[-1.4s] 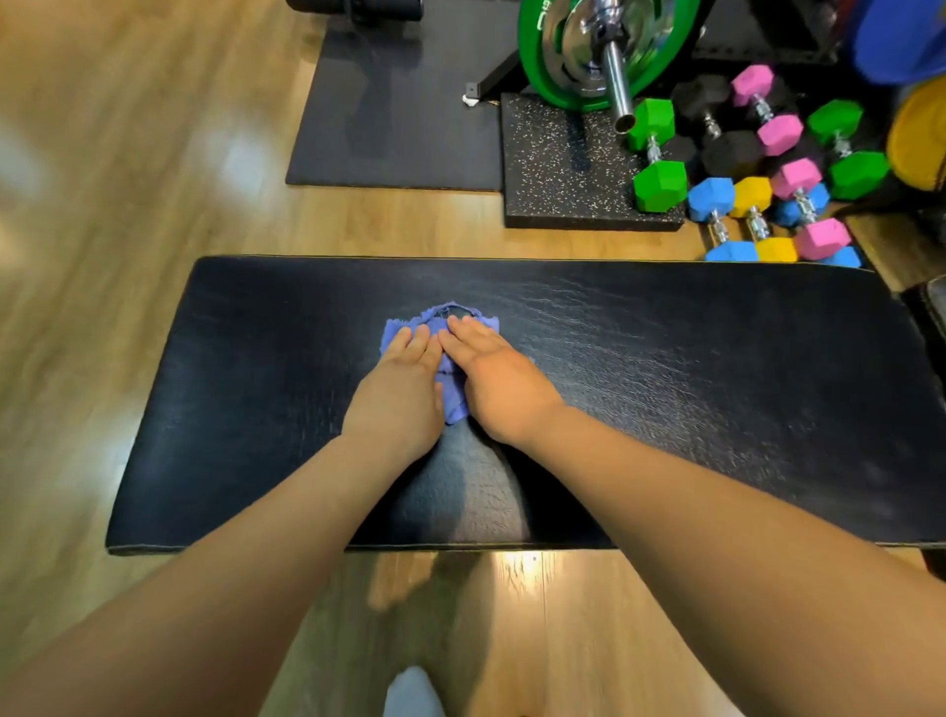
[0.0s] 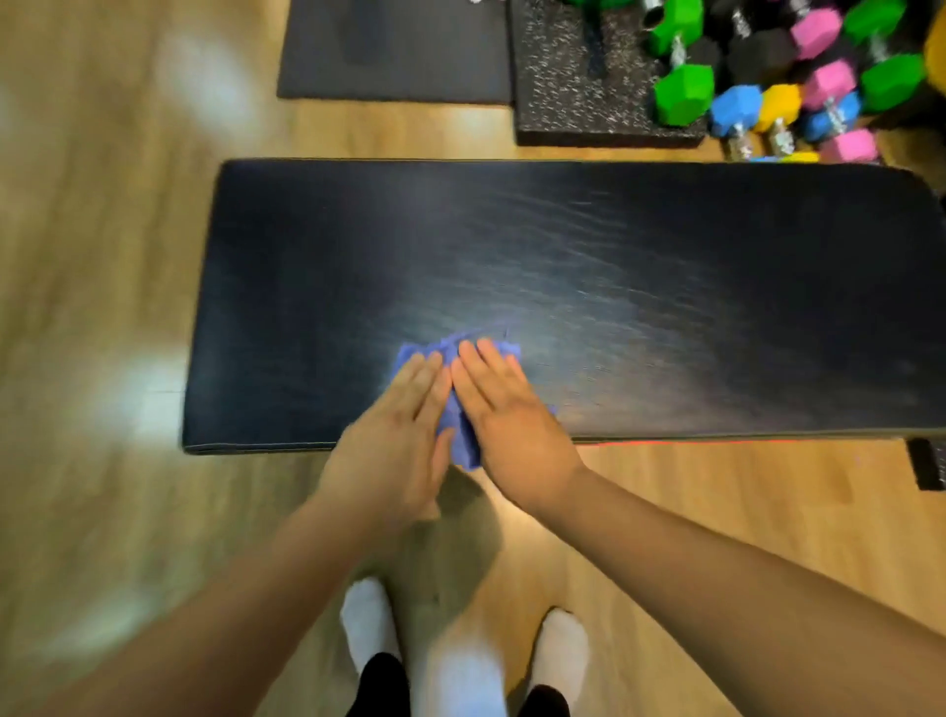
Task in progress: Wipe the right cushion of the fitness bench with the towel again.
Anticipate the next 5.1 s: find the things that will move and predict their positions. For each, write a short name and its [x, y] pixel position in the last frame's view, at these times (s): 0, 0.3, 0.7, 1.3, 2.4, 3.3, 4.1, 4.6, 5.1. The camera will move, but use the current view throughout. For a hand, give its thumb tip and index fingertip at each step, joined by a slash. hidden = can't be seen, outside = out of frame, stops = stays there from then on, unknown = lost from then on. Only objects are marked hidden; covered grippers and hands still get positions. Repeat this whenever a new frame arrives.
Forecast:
blue-purple towel: [460, 399] [289, 348] [238, 243] [452, 198] [895, 200] [880, 367] [275, 434] [658, 414] outside
left hand: [438, 433]/[430, 380] [278, 395]/[271, 344] [209, 265]/[212, 235] [446, 204]/[440, 159] [888, 206]/[904, 146] [863, 398]/[871, 350] [265, 452]/[255, 398] [654, 452]/[669, 402] outside
right hand: [471, 417]/[454, 366] [294, 369]/[279, 303] [223, 245]/[198, 202] [466, 205]/[461, 173] [928, 187]/[901, 155] [925, 390]/[902, 354] [319, 455]/[287, 394] [707, 450]/[699, 396] outside

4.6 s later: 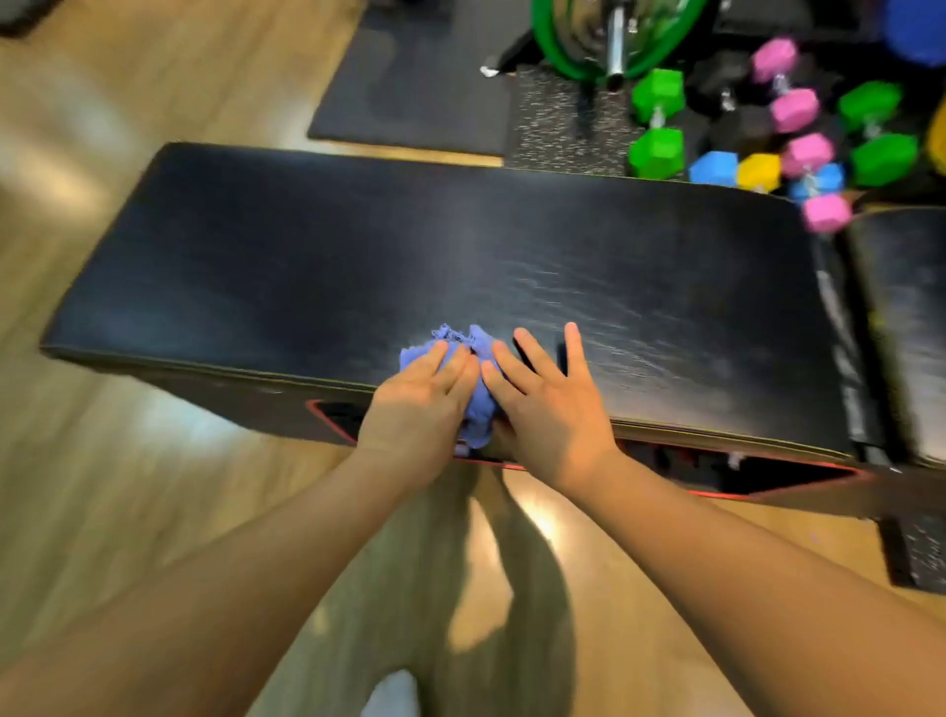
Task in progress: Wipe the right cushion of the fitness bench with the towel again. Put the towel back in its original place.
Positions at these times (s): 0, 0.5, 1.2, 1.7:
blue-purple towel: [463, 386] [887, 445] outside outside
left hand: [455, 424]/[471, 374] [896, 457]/[881, 459] outside outside
right hand: [512, 432]/[508, 375] [914, 486]/[886, 454] outside outside

